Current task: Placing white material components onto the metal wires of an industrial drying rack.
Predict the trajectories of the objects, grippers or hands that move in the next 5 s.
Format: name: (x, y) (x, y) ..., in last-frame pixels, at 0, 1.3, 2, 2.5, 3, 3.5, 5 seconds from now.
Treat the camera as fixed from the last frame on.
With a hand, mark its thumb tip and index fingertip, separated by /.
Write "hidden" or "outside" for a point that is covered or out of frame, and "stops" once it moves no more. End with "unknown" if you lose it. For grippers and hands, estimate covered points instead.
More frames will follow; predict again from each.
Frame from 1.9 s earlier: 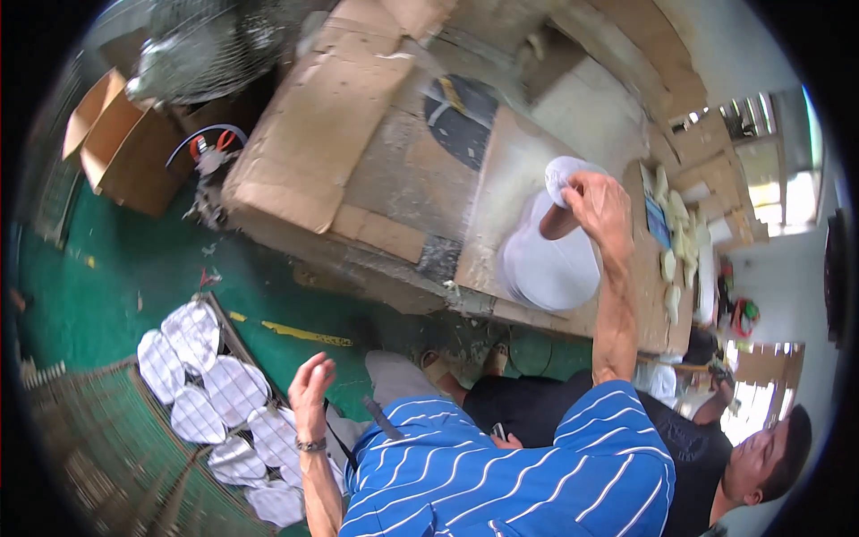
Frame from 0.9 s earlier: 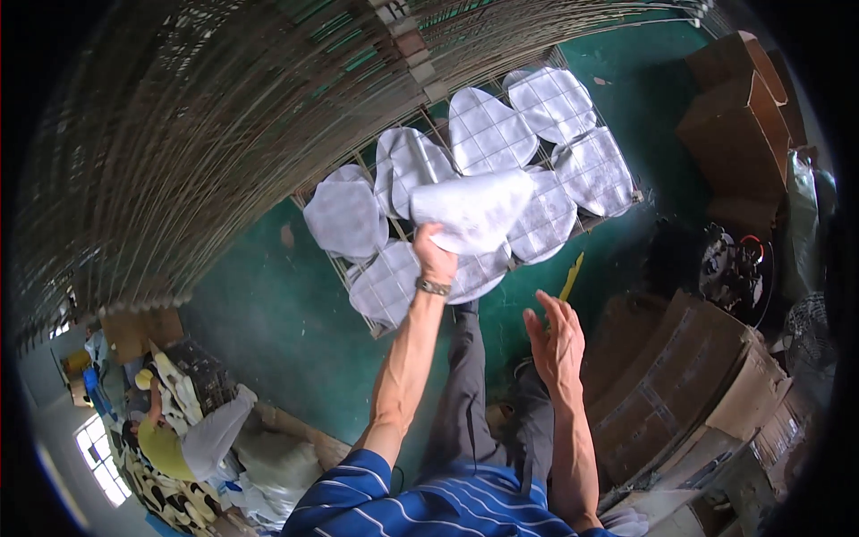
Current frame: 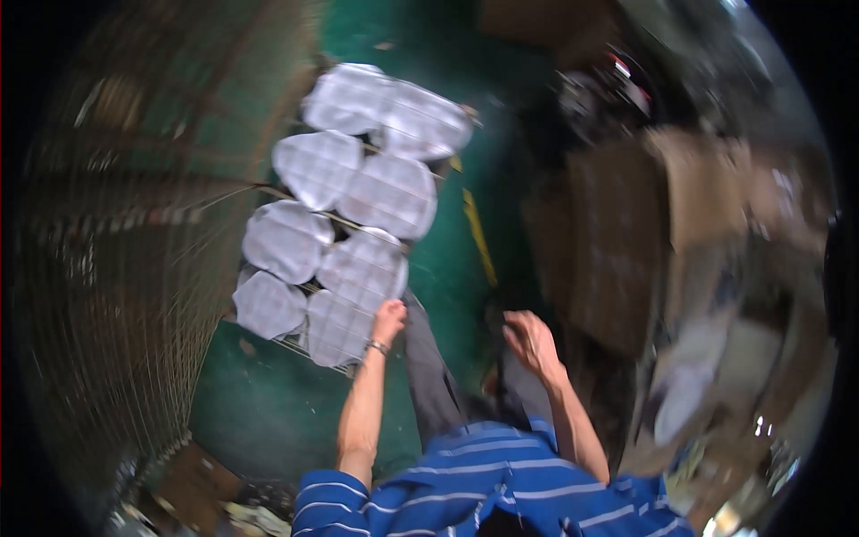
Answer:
white saddle-shaped fabric piece: (685, 389) (685, 389) (726, 370) (464, 278) (312, 170) (322, 167) (322, 167)
left hand: (403, 309)/(400, 302) (481, 303)/(475, 294) (644, 351)/(641, 346) (476, 300)/(475, 287) (304, 188)/(303, 179) (376, 247)/(373, 244) (541, 315)/(529, 302)
right hand: (509, 331)/(510, 318) (656, 405)/(661, 410) (716, 387)/(716, 386) (518, 322)/(530, 300) (476, 321)/(480, 308) (480, 339)/(486, 330) (662, 399)/(666, 404)

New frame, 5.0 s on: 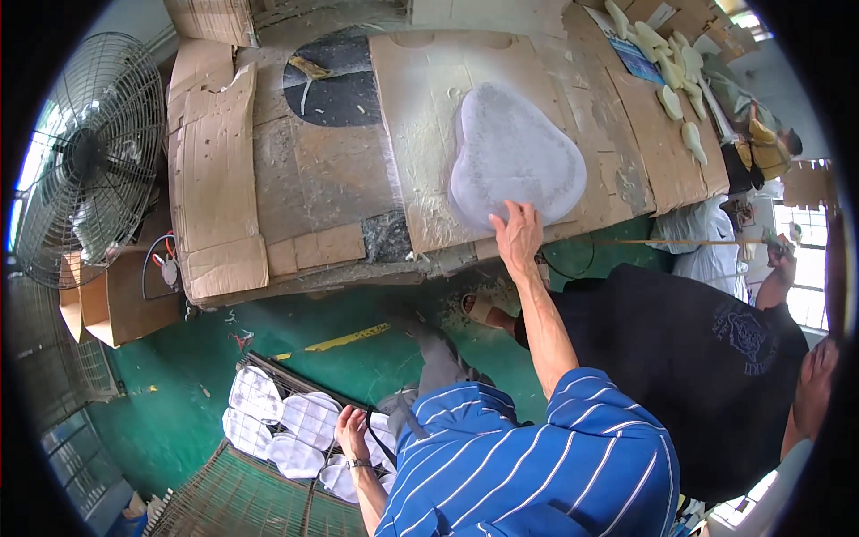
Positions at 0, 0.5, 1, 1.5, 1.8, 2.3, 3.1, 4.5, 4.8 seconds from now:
white saddle-shaped fabric piece: (517, 158) (508, 129) (297, 277) (261, 422) (229, 433) (241, 436) stops
white saddle-shaped fabric piece: hidden hidden (512, 158) (512, 158) (512, 158) (512, 158) (512, 158) (520, 150) (463, 133)
left hand: (353, 413)/(350, 406) (340, 388)/(336, 378) (316, 338)/(320, 313) (262, 429)/(260, 424) (229, 443)/(227, 441) (262, 456)/(265, 458) (320, 446)/(307, 437) (349, 431)/(342, 418) (367, 380)/(358, 355)
right hand: (495, 217)/(507, 204) (516, 158)/(518, 152) (325, 337)/(318, 326) (270, 432)/(264, 417) (286, 415)/(281, 405) (335, 402)/(334, 393) (335, 411)/(334, 400) (511, 193)/(515, 188) (477, 170)/(479, 159)

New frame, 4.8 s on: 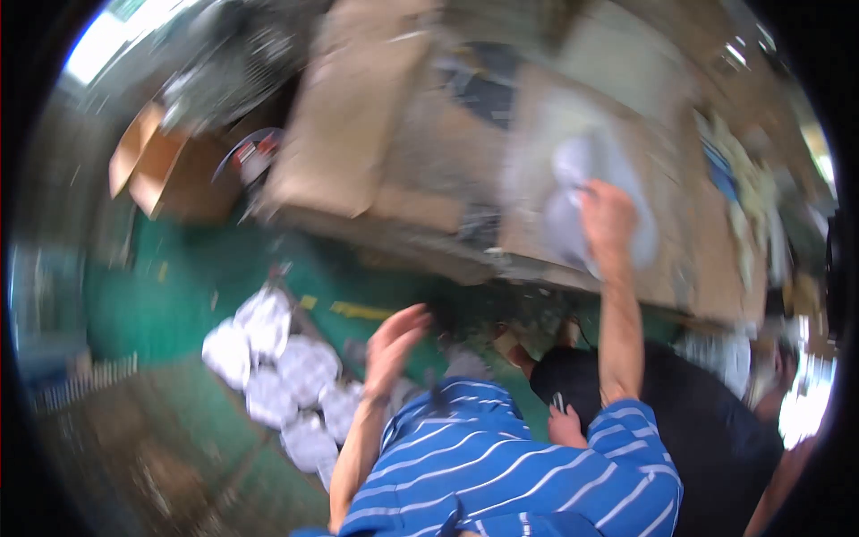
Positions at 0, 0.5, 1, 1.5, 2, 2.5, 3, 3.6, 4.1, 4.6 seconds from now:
white saddle-shaped fabric piece: (580, 168) (336, 296) (264, 344) (248, 322) (262, 326) stops
white saddle-shaped fabric piece: hidden (601, 210) (601, 210) (601, 210) (601, 210) (601, 210) (601, 210) (601, 210) (569, 171) (324, 350)
left hand: (418, 333)/(417, 310) (362, 334)/(354, 325) (258, 347)/(255, 343) (257, 350)/(255, 349) (311, 365)/(302, 364) (317, 375)/(313, 367) (350, 353)/(347, 343) (369, 368)/(367, 359) (397, 346)/(401, 331) (324, 367)/(320, 352)
right hand: (584, 198)/(588, 190) (340, 328)/(346, 314) (271, 344)/(271, 328) (356, 349)/(357, 339) (358, 367)/(361, 357) (405, 346)/(406, 333) (503, 298)/(509, 292) (566, 245)/(578, 237) (575, 203)/(577, 198) (336, 365)/(334, 357)

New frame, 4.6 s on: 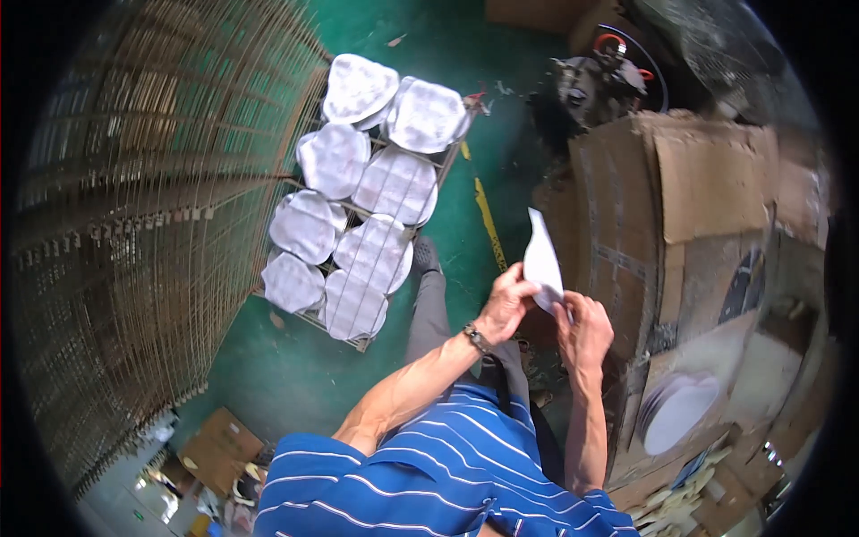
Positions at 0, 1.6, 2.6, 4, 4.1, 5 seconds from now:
white saddle-shaped fabric piece: (542, 263) (399, 180) stops
white saddle-shaped fabric piece: (679, 413) (679, 413) (679, 413) (562, 336) (510, 312) (382, 250)
left hand: (539, 283)/(541, 261) (432, 239)/(431, 236) (526, 272)/(529, 258) (566, 336)/(572, 328) (508, 318)/(513, 306) (380, 281)/(382, 274)
right hand: (560, 305)/(566, 298) (507, 295)/(507, 286) (632, 388)/(635, 387) (588, 369)/(593, 362) (531, 349)/(538, 341) (394, 293)/(387, 282)

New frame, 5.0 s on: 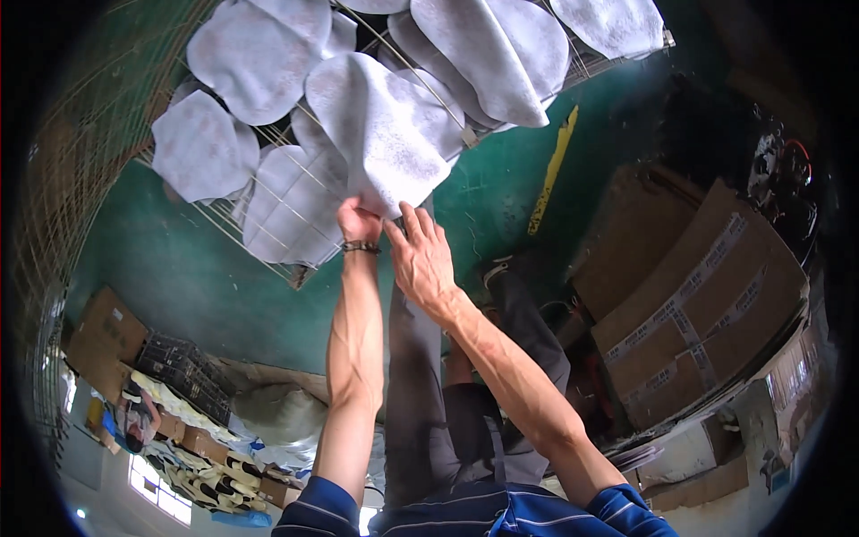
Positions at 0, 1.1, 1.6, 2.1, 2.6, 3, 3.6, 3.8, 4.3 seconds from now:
white saddle-shaped fabric piece: (380, 134) (370, 111) stops
white saddle-shaped fabric piece: (627, 463) (627, 463) (627, 463) (627, 463) (649, 480) (702, 493) (331, 326) (205, 262) (283, 198)
left hand: (359, 190)/(368, 178) (477, 233)/(482, 189) (677, 412)/(694, 373) (674, 425)/(683, 393) (662, 452)/(671, 427) (679, 496)/(680, 474) (363, 382)/(359, 333) (225, 324)/(213, 293) (318, 244)/(314, 239)
right hand: (402, 248)/(395, 221) (603, 407)/(611, 389) (637, 447)/(640, 439) (624, 462)/(622, 466) (641, 484)/(642, 485) (681, 506)/(685, 503) (444, 422)/(450, 398) (259, 332)/(250, 305) (341, 255)/(325, 231)

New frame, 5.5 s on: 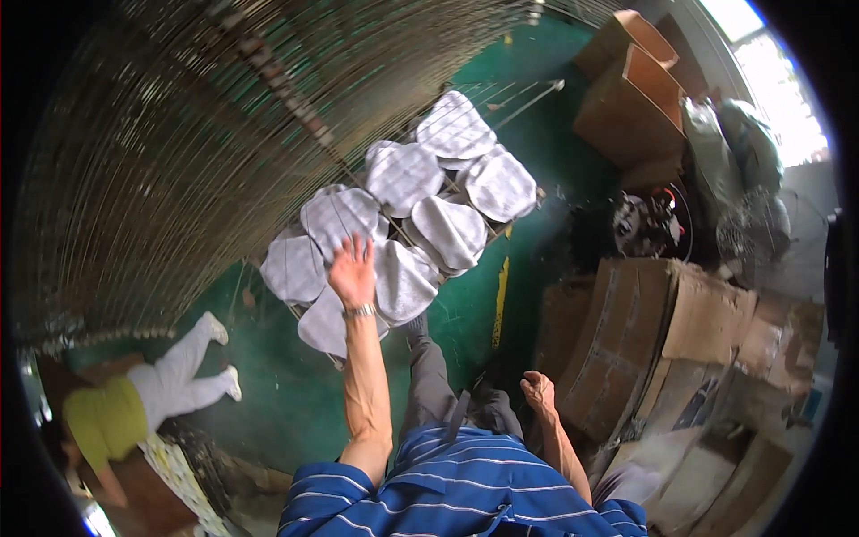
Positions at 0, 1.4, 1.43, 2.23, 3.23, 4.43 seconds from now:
white saddle-shaped fabric piece: hidden (634, 499) (635, 499) (670, 364) (509, 130) (447, 129)
hinged wire rack shelf: (396, 215) (416, 220) stops
left hand: (343, 253)/(339, 248) (600, 334)/(599, 321) (604, 340)/(603, 326) (673, 371)/(671, 354) (496, 125)/(497, 117) (501, 255)/(495, 237)
right hand: (525, 381)/(527, 374) (614, 491)/(611, 493) (615, 493)/(612, 496) (675, 382)/(678, 380) (562, 208)/(563, 204) (535, 198)/(537, 199)

